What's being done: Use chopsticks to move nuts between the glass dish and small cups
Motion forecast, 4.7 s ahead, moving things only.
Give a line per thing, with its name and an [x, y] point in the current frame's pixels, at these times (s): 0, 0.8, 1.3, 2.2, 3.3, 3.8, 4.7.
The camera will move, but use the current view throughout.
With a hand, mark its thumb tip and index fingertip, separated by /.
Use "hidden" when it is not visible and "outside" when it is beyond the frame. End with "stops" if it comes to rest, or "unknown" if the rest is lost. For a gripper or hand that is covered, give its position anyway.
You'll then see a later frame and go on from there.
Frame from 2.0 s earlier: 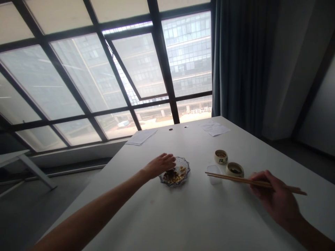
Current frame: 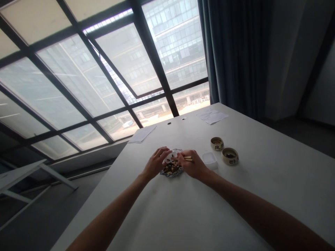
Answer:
pair of wooden chopsticks: [184, 158] [203, 136] [247, 112] [274, 103] [223, 124] [255, 109] [274, 101]
small clear plastic container: [171, 155] [168, 147] [202, 147] stops
small beige ceramic cup: [217, 144] [217, 144] [217, 144] [217, 139] [164, 148] [201, 133] [219, 142]
left hand: [165, 159]/[172, 152] [171, 151]/[167, 142] [203, 145]/[201, 143] [219, 147]/[219, 136] [165, 154]/[172, 146] [207, 140]/[202, 126] [221, 148]/[222, 133]
right hand: [176, 153]/[177, 162] [193, 128]/[193, 135] [237, 98]/[232, 110] [264, 88]/[255, 99] [212, 113]/[209, 123] [244, 92]/[235, 105] [265, 80]/[251, 98]

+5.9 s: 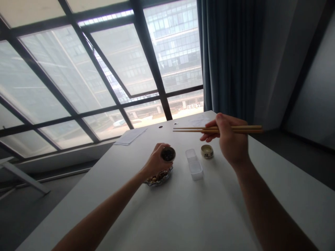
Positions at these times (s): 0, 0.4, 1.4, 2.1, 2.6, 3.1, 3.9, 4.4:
pair of wooden chopsticks: [218, 130] [164, 166] [171, 159] [166, 162] [167, 161] [168, 161] [164, 168] [168, 158]
wider beige ceramic cup: [167, 154] [150, 165] [153, 164] [153, 163] [153, 162] [152, 162] [152, 164] [148, 164]
left hand: [172, 162]/[171, 147] [153, 171]/[153, 157] [156, 162]/[161, 161] [156, 166]/[159, 156] [154, 164]/[158, 154] [151, 166]/[157, 155] [151, 169]/[154, 156] [152, 169]/[152, 155]
right hand: [216, 111]/[206, 127] [157, 162]/[158, 170] [168, 152]/[168, 158] [160, 156]/[164, 162] [161, 157]/[164, 166] [162, 157]/[167, 166] [157, 165]/[161, 174] [162, 152]/[165, 162]

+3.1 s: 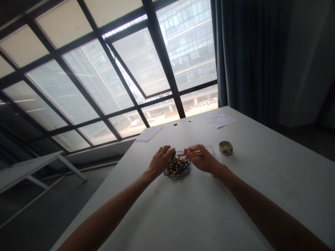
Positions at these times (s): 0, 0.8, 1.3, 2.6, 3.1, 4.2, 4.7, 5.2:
pair of wooden chopsticks: [188, 154] [185, 160] [189, 151] [298, 103] [287, 105] [285, 105] [276, 108] [248, 120]
wider beige ceramic cup: [171, 156] [171, 158] [169, 157] [237, 162] [237, 161] [236, 162] stops
left hand: [170, 160]/[176, 150] [171, 163]/[173, 151] [171, 162]/[172, 150] [238, 171]/[241, 155] [242, 169]/[238, 147] [238, 151]/[234, 141] [241, 168]/[239, 151] [215, 191]/[223, 189]
right hand: [183, 151]/[188, 159] [179, 157]/[183, 166] [184, 145]/[186, 155] [298, 81]/[273, 95] [286, 84]/[263, 100] [284, 85]/[261, 99] [275, 89]/[256, 103] [242, 103]/[233, 114]

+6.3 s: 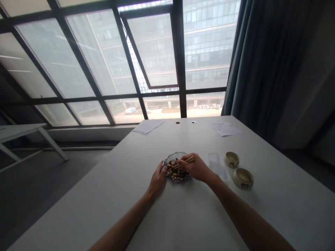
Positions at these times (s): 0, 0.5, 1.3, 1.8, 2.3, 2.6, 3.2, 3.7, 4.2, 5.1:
pair of wooden chopsticks: [184, 162] [197, 160] [193, 162] [203, 161] [205, 158] [199, 158] [196, 159] [204, 155] [208, 158] [203, 158]
right hand: [178, 160]/[180, 167] [189, 156]/[195, 166] [185, 161]/[190, 169] [193, 154]/[198, 163] [195, 151]/[200, 161] [191, 153]/[194, 163] [190, 152]/[191, 162] [194, 150]/[195, 159] [199, 152]/[202, 158] [193, 152]/[196, 161]

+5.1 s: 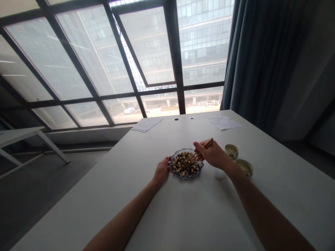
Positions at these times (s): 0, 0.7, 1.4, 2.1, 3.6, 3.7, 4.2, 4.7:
pair of wooden chopsticks: [201, 151] [202, 153] [205, 147] [210, 145] [216, 184] stops
left hand: [170, 156]/[174, 158] [170, 157]/[174, 158] [169, 156]/[175, 159] [172, 148]/[171, 145] [168, 182]/[171, 184] [168, 183]/[171, 184] [167, 183]/[170, 185] [168, 185]/[170, 189]
right hand: [190, 146]/[194, 155] [191, 148]/[197, 158] [196, 139]/[199, 149] [203, 135]/[205, 144] [222, 182]/[213, 181] [222, 181]/[214, 180] [225, 182]/[215, 182] [223, 183]/[212, 179]

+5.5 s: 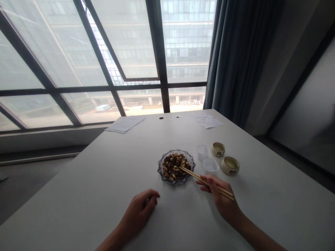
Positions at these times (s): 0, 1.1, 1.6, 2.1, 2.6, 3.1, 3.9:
pair of wooden chopsticks: [206, 183] [276, 197] [259, 194] [195, 168] [197, 169] [223, 167] [276, 193]
right hand: [209, 178]/[199, 178] [284, 192]/[270, 187] [266, 191]/[250, 185] [196, 163]/[191, 165] [197, 164]/[192, 166] [227, 159]/[217, 160] [279, 184]/[267, 183]

